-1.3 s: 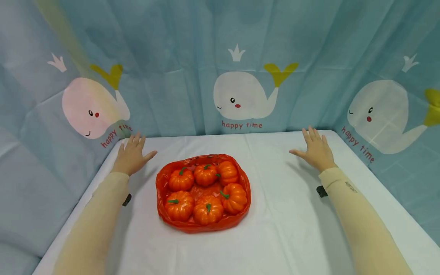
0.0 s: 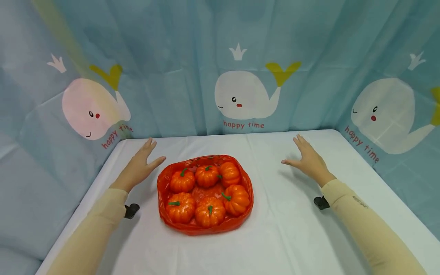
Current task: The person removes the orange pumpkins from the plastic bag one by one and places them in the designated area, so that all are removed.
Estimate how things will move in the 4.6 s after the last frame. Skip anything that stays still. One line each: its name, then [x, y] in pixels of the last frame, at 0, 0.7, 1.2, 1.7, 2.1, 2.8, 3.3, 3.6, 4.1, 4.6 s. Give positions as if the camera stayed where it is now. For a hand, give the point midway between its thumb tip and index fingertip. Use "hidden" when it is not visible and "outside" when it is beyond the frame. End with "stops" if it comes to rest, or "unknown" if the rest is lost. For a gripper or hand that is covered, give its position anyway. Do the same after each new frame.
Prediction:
left hand: [155, 150] [161, 158] [166, 163] stops
right hand: [285, 151] [266, 164] [261, 173] [251, 185] [242, 195] [236, 198] [233, 199] [232, 199] [231, 200] [232, 196]

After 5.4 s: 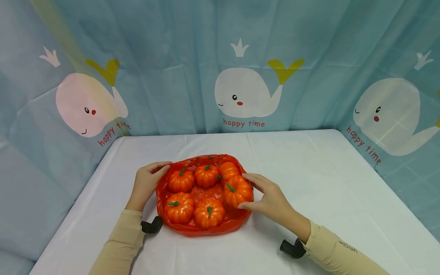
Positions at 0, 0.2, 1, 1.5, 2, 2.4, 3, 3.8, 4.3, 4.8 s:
small orange pumpkin: [239, 192] [240, 190] [259, 175] [270, 168] [273, 166] [273, 164] [273, 169] stops
right hand: [236, 192] [238, 190] [259, 176] [271, 168] [276, 164] [275, 164] [275, 166] stops

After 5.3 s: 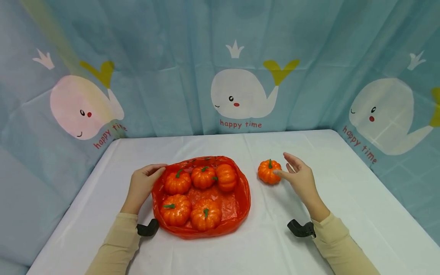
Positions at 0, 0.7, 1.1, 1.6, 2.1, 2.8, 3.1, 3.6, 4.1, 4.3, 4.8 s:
right hand: [277, 162] [265, 169] [250, 178] [232, 181] [224, 177] [216, 176] [216, 176] [219, 178] [222, 177] [224, 177] [227, 177]

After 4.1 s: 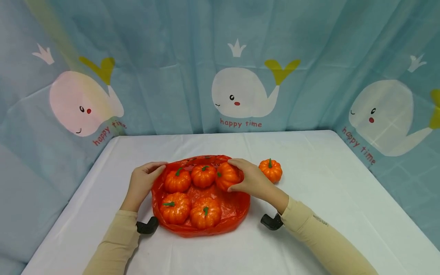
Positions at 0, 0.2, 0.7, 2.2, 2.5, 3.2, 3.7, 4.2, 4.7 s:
small orange pumpkin: [229, 176] [229, 176] [231, 177] [247, 176] [254, 175] [264, 167] [289, 163] [301, 162] [302, 165]
right hand: [222, 176] [224, 175] [228, 175] [248, 174] [255, 174] [268, 167] [293, 162] [307, 161] [307, 162]

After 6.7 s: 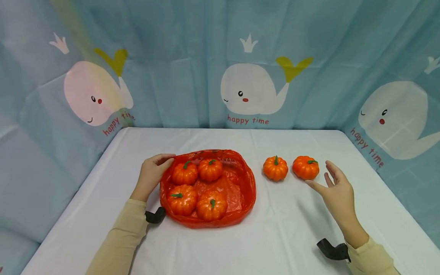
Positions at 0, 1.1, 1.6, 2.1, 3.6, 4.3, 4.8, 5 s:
small orange pumpkin: [212, 205] [212, 205] [212, 205] [212, 205] [214, 201] [239, 184] [263, 176] [275, 176]
right hand: [316, 171] [238, 190] [221, 195] [213, 199] [211, 199] [237, 183] [264, 175] [276, 174]

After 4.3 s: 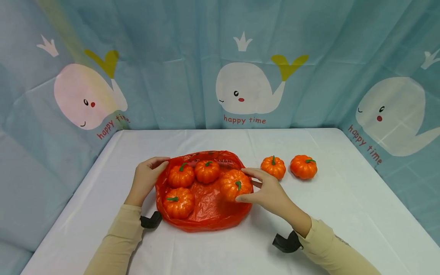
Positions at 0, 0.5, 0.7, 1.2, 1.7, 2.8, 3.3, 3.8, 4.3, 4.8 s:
small orange pumpkin: [236, 186] [261, 177] [273, 176] [300, 173] [323, 164] [337, 161] [336, 163] stops
right hand: [233, 185] [261, 176] [274, 174] [303, 171] [330, 162] [344, 159] unknown

